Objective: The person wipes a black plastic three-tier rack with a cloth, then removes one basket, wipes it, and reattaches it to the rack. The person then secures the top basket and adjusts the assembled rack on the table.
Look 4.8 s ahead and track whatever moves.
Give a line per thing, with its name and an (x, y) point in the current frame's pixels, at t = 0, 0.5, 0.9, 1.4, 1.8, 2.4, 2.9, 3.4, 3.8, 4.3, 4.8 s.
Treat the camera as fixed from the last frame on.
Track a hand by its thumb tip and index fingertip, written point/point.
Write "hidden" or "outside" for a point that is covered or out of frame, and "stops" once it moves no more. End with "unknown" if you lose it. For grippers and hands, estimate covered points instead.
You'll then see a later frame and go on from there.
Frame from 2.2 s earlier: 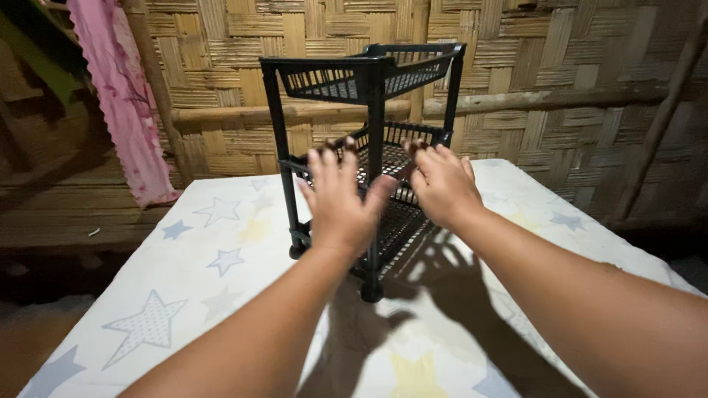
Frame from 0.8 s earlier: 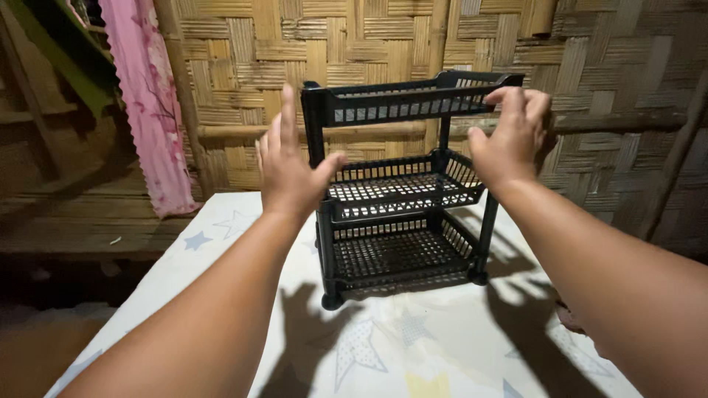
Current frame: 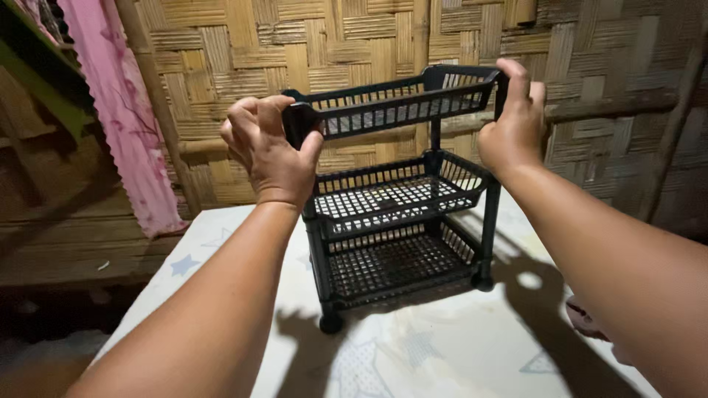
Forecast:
black plastic three-tier rack: (393, 197) (384, 196) (376, 197) (378, 187) (376, 185) (378, 186) (379, 194) (384, 189) (366, 187) (372, 188) (385, 188)
left hand: (317, 137)/(289, 103) (304, 125)/(280, 102) (321, 130)/(313, 86) (377, 99)/(371, 100) (379, 97)/(372, 104) (376, 114)/(370, 95) (414, 243)/(392, 182) (372, 223)/(354, 177) (415, 220)/(386, 184) (417, 236)/(396, 194) (346, 219)/(324, 170)
right hand: (501, 123)/(502, 65) (480, 128)/(514, 66) (463, 122)/(489, 61) (478, 106)/(485, 74) (481, 107)/(483, 85) (466, 120)/(494, 69) (489, 153)/(478, 157) (445, 163)/(458, 169) (404, 176)/(412, 170) (467, 153)/(505, 106) (453, 168)/(460, 152)

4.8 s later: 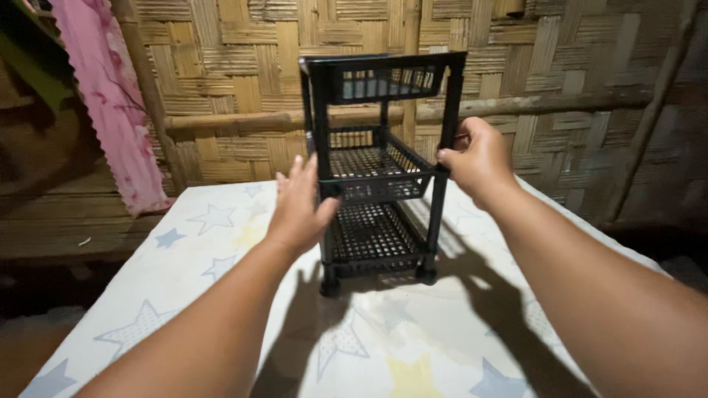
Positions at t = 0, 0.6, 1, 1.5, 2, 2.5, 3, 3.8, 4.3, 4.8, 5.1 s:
black plastic three-tier rack: (374, 171) (365, 172) (368, 175) (369, 170) (367, 171) (355, 174) (355, 172) (381, 173) (379, 173) (375, 175) (373, 175)
left hand: (336, 199)/(316, 152) (327, 169)/(283, 111) (385, 139)/(352, 47) (374, 126)/(361, 66) (372, 118)/(363, 61) (348, 96)/(328, 78) (387, 111)/(347, 55) (295, 93)/(287, 64) (302, 102)/(279, 67) stops
right hand: (438, 154)/(445, 139) (407, 153)/(457, 76) (404, 127)/(432, 46) (416, 114)/(424, 70) (415, 109)/(425, 72) (407, 100)/(399, 75) (380, 96)/(385, 83) (467, 66)/(449, 66) (469, 93)/(490, 43) (477, 90)/(485, 66) (477, 90)/(485, 67)

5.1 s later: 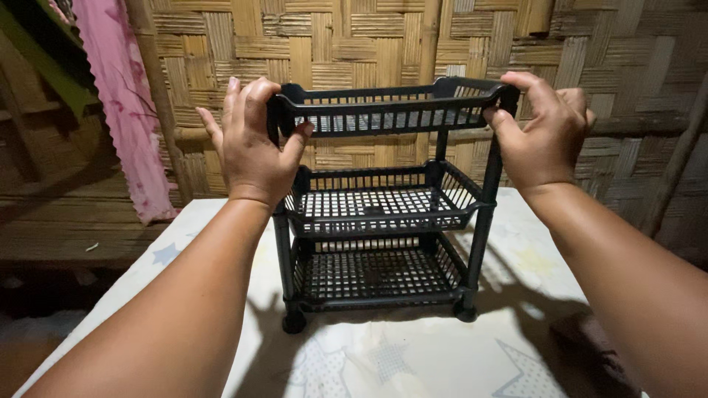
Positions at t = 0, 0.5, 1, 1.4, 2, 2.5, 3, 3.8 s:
left hand: (308, 127)/(279, 88) (298, 132)/(273, 77) (295, 129)/(269, 74) (292, 133)/(266, 76) (310, 194)/(272, 139) (315, 174)/(275, 123) (374, 175)/(335, 112) (376, 175)/(335, 112)
right hand: (496, 115)/(505, 92) (497, 118)/(510, 95) (494, 119)/(509, 84) (494, 125)/(508, 87) (493, 171)/(541, 102) (476, 156)/(529, 91) (420, 165)/(459, 102) (409, 176)/(451, 112)

